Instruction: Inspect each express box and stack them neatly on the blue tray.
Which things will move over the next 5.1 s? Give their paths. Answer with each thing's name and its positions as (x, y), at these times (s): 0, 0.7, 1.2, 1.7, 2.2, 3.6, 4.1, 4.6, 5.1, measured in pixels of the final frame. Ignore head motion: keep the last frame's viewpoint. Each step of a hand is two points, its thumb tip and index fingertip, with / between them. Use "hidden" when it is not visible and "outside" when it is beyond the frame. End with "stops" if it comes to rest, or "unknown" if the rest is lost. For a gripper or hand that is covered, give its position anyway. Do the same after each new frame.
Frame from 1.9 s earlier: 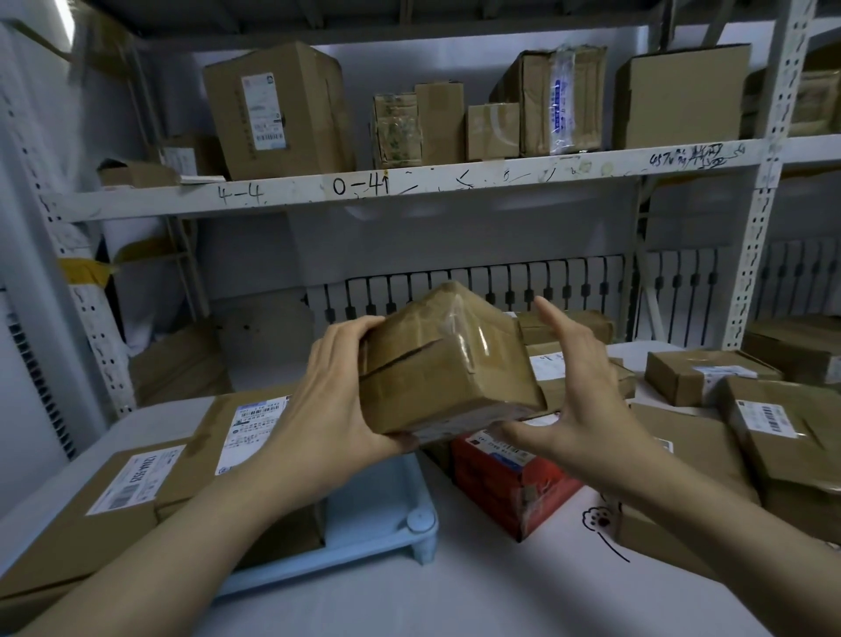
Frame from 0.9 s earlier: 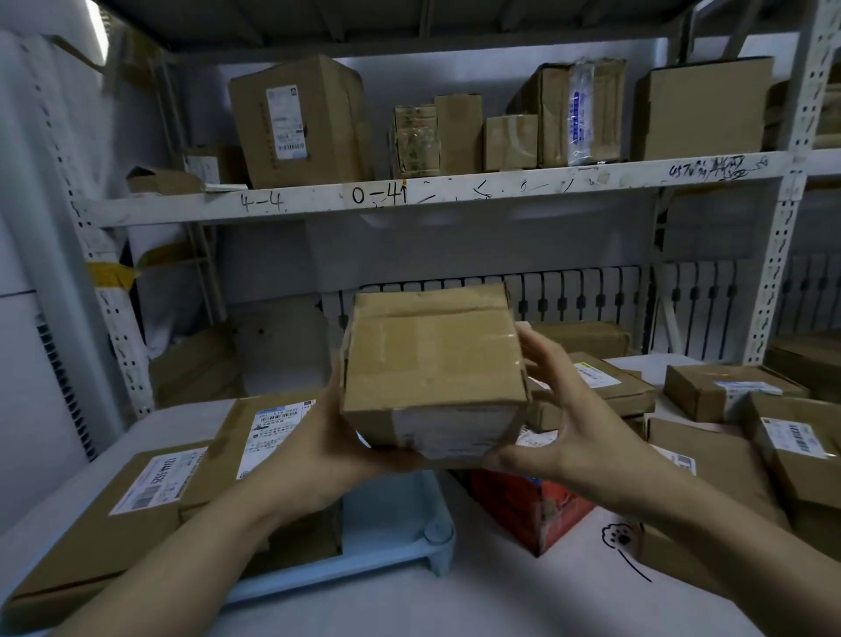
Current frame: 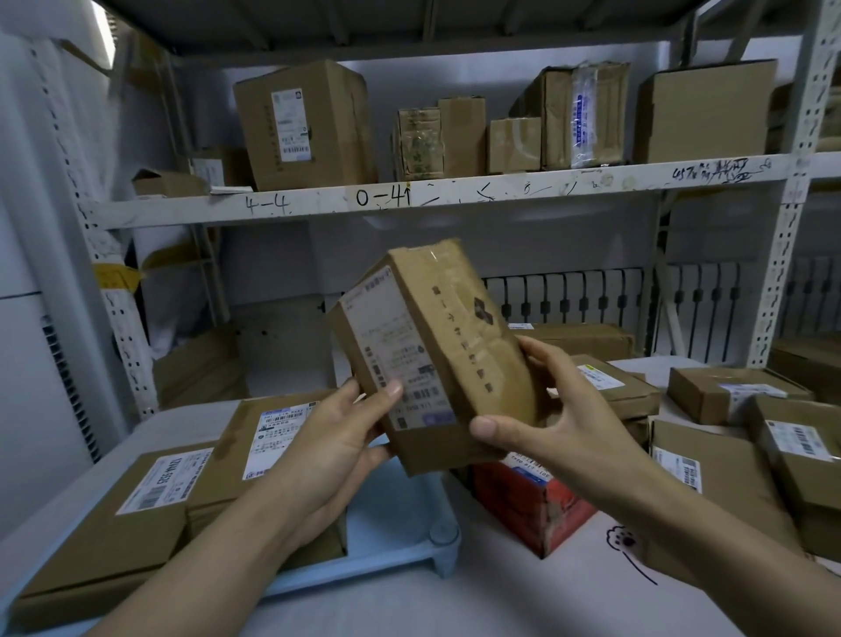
chunky taped cardboard box: (436, 357) (429, 382) (428, 389) (416, 374) (411, 451) (208, 395) (70, 414) (39, 477) (75, 485)
left hand: (402, 389)/(414, 372) (388, 378)/(405, 383) (402, 381)/(382, 371) (398, 433)/(384, 371) (378, 471)/(371, 363) (190, 384)/(219, 351) (99, 356)/(154, 364) (42, 434)/(79, 445) (79, 444)/(100, 461)
right hand: (477, 441)/(501, 333) (490, 388)/(480, 346) (486, 391)/(476, 379) (464, 475)/(488, 335) (474, 461)/(489, 338) (340, 377)/(336, 351) (220, 350)/(205, 390) (115, 438)/(128, 437) (127, 437)/(153, 436)

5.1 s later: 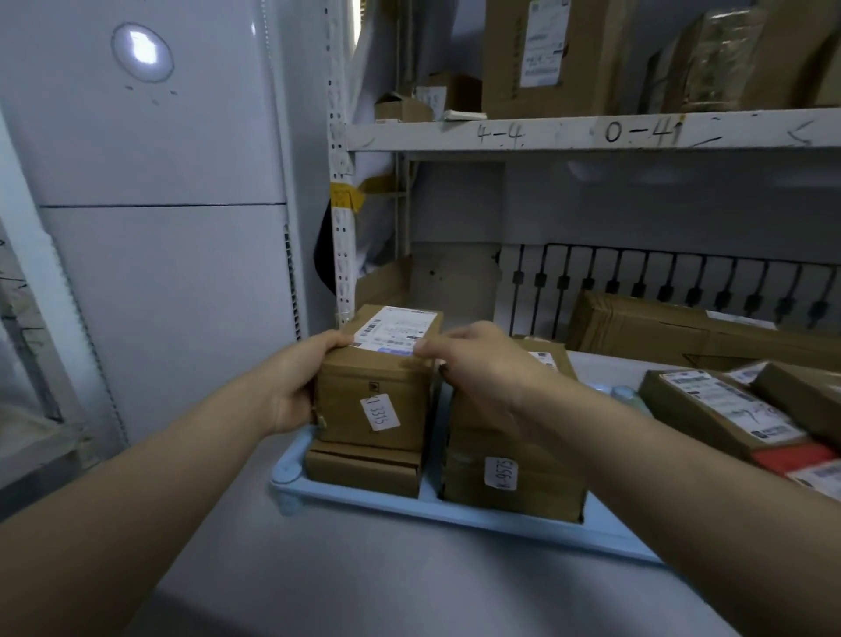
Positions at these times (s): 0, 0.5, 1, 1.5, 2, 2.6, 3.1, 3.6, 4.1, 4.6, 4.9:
chunky taped cardboard box: (378, 374) (418, 379) stops
left hand: (356, 337)/(361, 356) (561, 296)/(561, 291) outside outside outside outside outside (811, 418)/(796, 357) (773, 415)/(796, 356) (741, 383)/(779, 388) (747, 406)/(774, 424)
right hand: (408, 342)/(414, 346) (667, 400)/(649, 387) outside outside outside outside outside outside outside outside outside

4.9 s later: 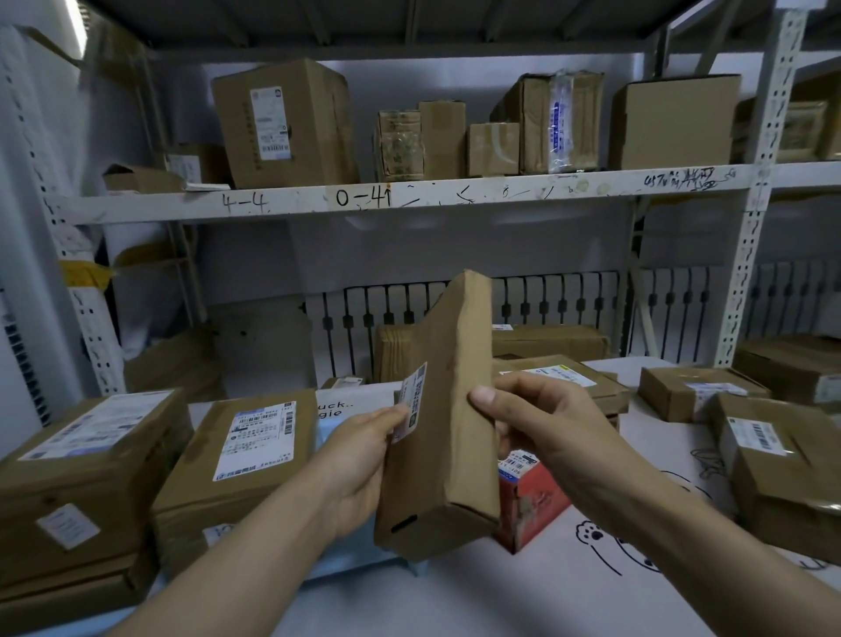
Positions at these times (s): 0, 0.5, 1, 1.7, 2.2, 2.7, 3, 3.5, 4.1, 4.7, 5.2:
long flat cardboard box with small label: (444, 414) (444, 426) (473, 429) (466, 426) (457, 429) (452, 396) (446, 338) (479, 436) (462, 434) (438, 404) (319, 336)
left hand: (404, 411)/(429, 419) (406, 402)/(424, 420) (416, 391)/(423, 407) (421, 389)/(436, 399) (425, 392)/(433, 398) (428, 396)/(414, 378) (421, 362)/(409, 328) (397, 428)/(412, 417) (400, 438)/(406, 427) (356, 409)/(368, 372) (275, 350)/(287, 335)
right hand: (477, 394)/(465, 403) (504, 365)/(491, 390) (522, 358)/(499, 388) (529, 452)/(496, 447) (526, 447)/(496, 434) (521, 420)/(504, 414) (537, 376)/(513, 394) (531, 399)/(498, 418) (526, 448)/(484, 411) (497, 381)/(481, 396) (390, 372)/(392, 337)

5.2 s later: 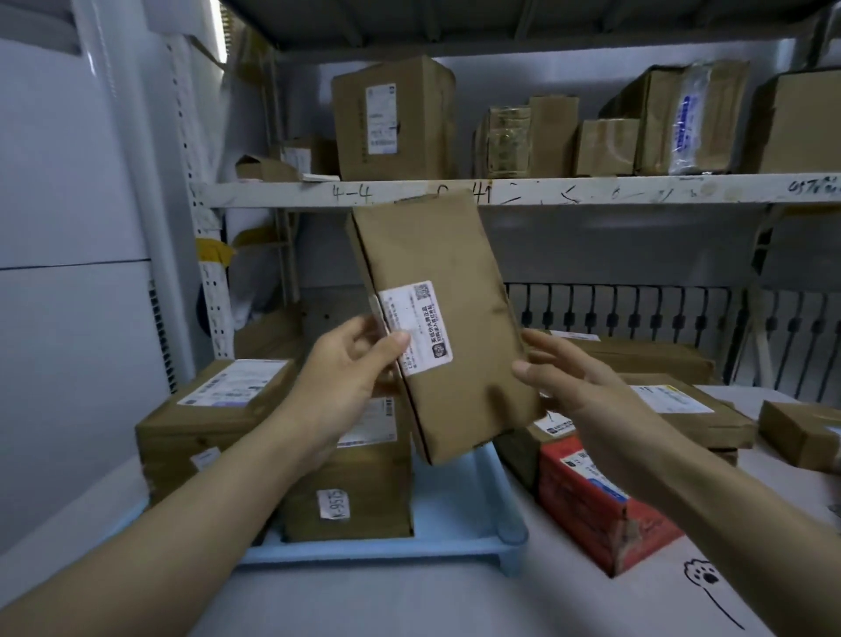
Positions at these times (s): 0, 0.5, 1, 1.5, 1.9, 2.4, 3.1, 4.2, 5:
long flat cardboard box with small label: (444, 326) (376, 380) (348, 400) (346, 408) stops
flat cardboard box with yellow-cornered label: (683, 411) (683, 411) (683, 411) (683, 411) (683, 411) (683, 411) (671, 404) (606, 465) (596, 380)
left hand: (403, 335)/(411, 322) (319, 339)/(329, 357) (320, 369)/(331, 387) (352, 360)/(334, 328) (525, 402)/(521, 386) (620, 468)/(610, 448) (588, 433)/(595, 437) (541, 448)/(534, 427) (519, 415)/(516, 354)
right hand: (510, 369)/(509, 334) (411, 368)/(409, 376) (376, 386)/(379, 403) (411, 401)/(408, 417) (566, 432)/(559, 440) (704, 433)/(689, 450) (724, 418)/(710, 417) (677, 456)/(650, 458) (677, 429)/(638, 400)

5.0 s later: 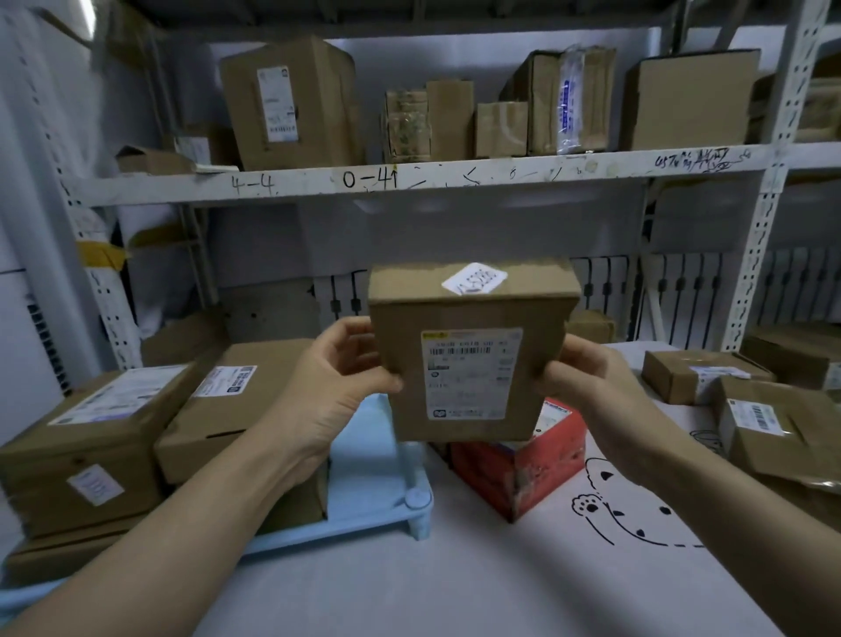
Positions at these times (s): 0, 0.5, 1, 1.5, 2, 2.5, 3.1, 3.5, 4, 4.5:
flat cardboard box with yellow-cornered label: (472, 348) (477, 352) (446, 362) (439, 388) (447, 404) (462, 410) (476, 406) (478, 406) (479, 413) (450, 377)
left hand: (402, 389)/(395, 332) (402, 393)/(396, 331) (384, 373)/(397, 349) (385, 392)/(410, 392) (404, 388)/(418, 402) (406, 371)/(413, 385) (412, 358)/(424, 368) (423, 357)/(435, 365) (441, 362)/(439, 373) (420, 365)/(401, 344)
right hand: (535, 382)/(509, 361) (530, 396)/(513, 361) (502, 389)/(490, 366) (498, 378)/(478, 380) (519, 357)/(511, 375) (509, 360)/(487, 384) (525, 418)/(498, 407) (535, 427)/(516, 418) (538, 423)/(515, 414) (534, 388)/(523, 378)

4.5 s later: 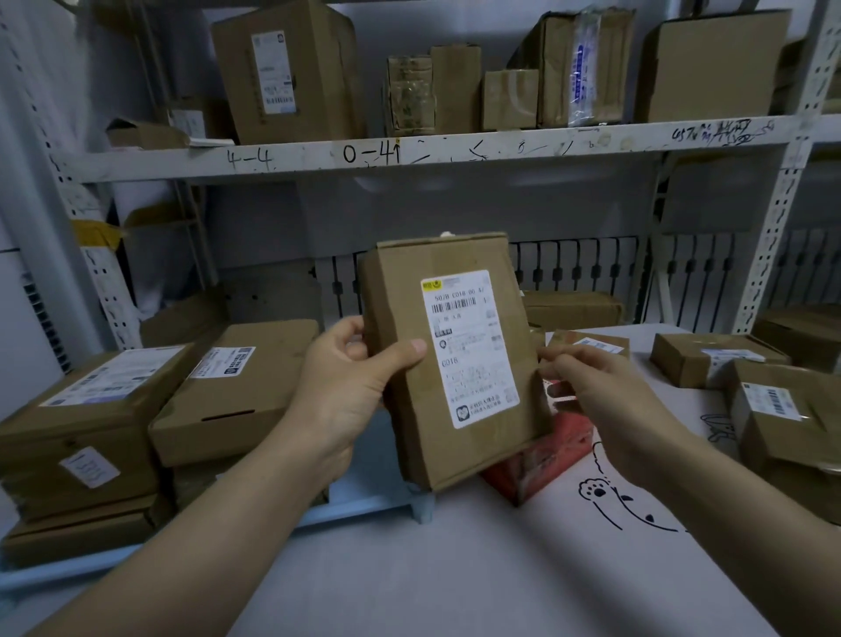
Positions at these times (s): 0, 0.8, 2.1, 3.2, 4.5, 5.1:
flat cardboard box with yellow-cornered label: (455, 359) (481, 394) (466, 299) (195, 319) (218, 337) (218, 337)
left hand: (424, 346)/(404, 324) (432, 424)/(442, 420) (418, 347)/(410, 310) (119, 329)/(134, 325) (191, 289)/(200, 273) (498, 409)/(480, 399)
right hand: (542, 370)/(531, 360) (553, 386)/(534, 381) (560, 347)/(537, 344) (254, 317)/(261, 332) (333, 358)/(319, 366) (588, 443)/(575, 445)

